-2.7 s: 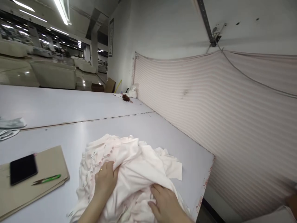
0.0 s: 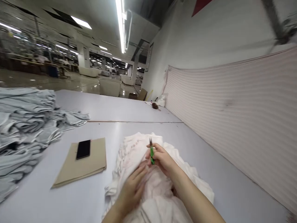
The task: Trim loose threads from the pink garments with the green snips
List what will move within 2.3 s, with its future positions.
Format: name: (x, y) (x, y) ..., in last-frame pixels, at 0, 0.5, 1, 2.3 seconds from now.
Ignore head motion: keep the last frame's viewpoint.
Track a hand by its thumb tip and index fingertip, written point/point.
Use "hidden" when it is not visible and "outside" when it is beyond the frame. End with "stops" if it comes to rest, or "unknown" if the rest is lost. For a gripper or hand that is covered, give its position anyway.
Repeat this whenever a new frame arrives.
green thread snips: (152, 152) outside outside (53, 219)
pile of pale pink garments: (155, 183) (163, 204) (185, 220) (157, 174)
right hand: (150, 156)/(146, 148) outside outside (87, 195)/(91, 184)

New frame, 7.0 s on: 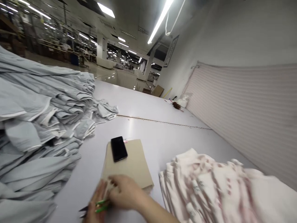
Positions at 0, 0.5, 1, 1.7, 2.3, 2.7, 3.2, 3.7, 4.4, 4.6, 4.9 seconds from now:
green thread snips: (97, 206) outside outside outside hidden hidden hidden hidden hidden hidden hidden
pile of pale pink garments: (223, 193) (223, 193) outside outside outside outside outside outside outside outside outside
right hand: (109, 189)/(107, 175) outside unknown

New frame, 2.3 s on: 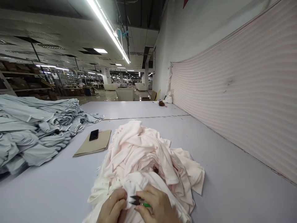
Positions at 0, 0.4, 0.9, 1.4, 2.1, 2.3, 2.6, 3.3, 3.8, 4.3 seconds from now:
green thread snips: (140, 202) (142, 200) (142, 197) (140, 197) (138, 192) (142, 195) (141, 193) (138, 191) (165, 183) (155, 198)
pile of pale pink garments: (143, 172) (142, 173) (142, 173) (141, 173) (142, 173) (143, 174) (143, 175) (143, 176) (145, 179) (145, 181)
left hand: (120, 202)/(124, 214) (121, 202)/(125, 213) (121, 203)/(124, 213) (121, 204)/(123, 209) (123, 184)/(125, 180) (123, 183)/(126, 180) (125, 184)/(126, 181) (127, 185)/(127, 183) (121, 178)/(120, 175) (135, 187)/(130, 188)
right hand: (139, 210)/(134, 199) (141, 204)/(134, 198) (138, 203)/(132, 198) (136, 209)/(133, 192) (140, 196)/(135, 191) (141, 198)/(137, 191) (140, 197)/(136, 190) (140, 196)/(135, 190) (156, 177)/(156, 189) (151, 204)/(151, 199)

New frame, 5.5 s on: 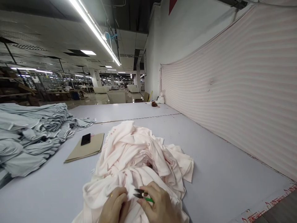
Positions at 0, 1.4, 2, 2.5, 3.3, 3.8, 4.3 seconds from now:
green thread snips: (144, 196) (143, 188) (155, 188) (151, 195) (156, 221) (153, 220) (153, 219)
pile of pale pink garments: (136, 172) (137, 172) (137, 173) (136, 173) (136, 177) stops
left hand: (124, 199)/(128, 203) (127, 182)/(128, 181) (128, 193)/(127, 194) (126, 196)/(126, 194) (128, 218)/outside (129, 219)/outside (127, 221)/outside
right hand: (141, 198)/(139, 192) (138, 193)/(137, 183) (150, 185)/(146, 191) (147, 197)/(145, 194) outside/(150, 214) outside/(143, 218) (150, 221)/(143, 217)

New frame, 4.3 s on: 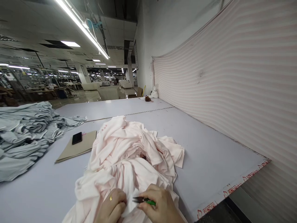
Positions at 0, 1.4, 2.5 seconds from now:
green thread snips: (144, 201) (142, 192) (148, 183)
left hand: (120, 205)/(123, 215) (125, 184)/(125, 180) (127, 187)/(123, 187)
right hand: (141, 203)/(135, 200) (139, 198)/(136, 190) (140, 181)/(142, 188)

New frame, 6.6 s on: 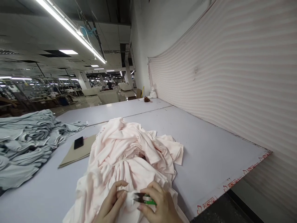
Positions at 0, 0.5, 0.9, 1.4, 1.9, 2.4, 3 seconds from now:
green thread snips: (144, 199) (141, 196) (142, 199) (142, 197) (142, 196) (160, 177) (152, 177)
right hand: (140, 205)/(139, 195) (139, 202)/(137, 193) (140, 206)/(138, 195) (140, 205)/(138, 195) (141, 201)/(137, 194) (159, 176)/(157, 183) (149, 176)/(148, 178)

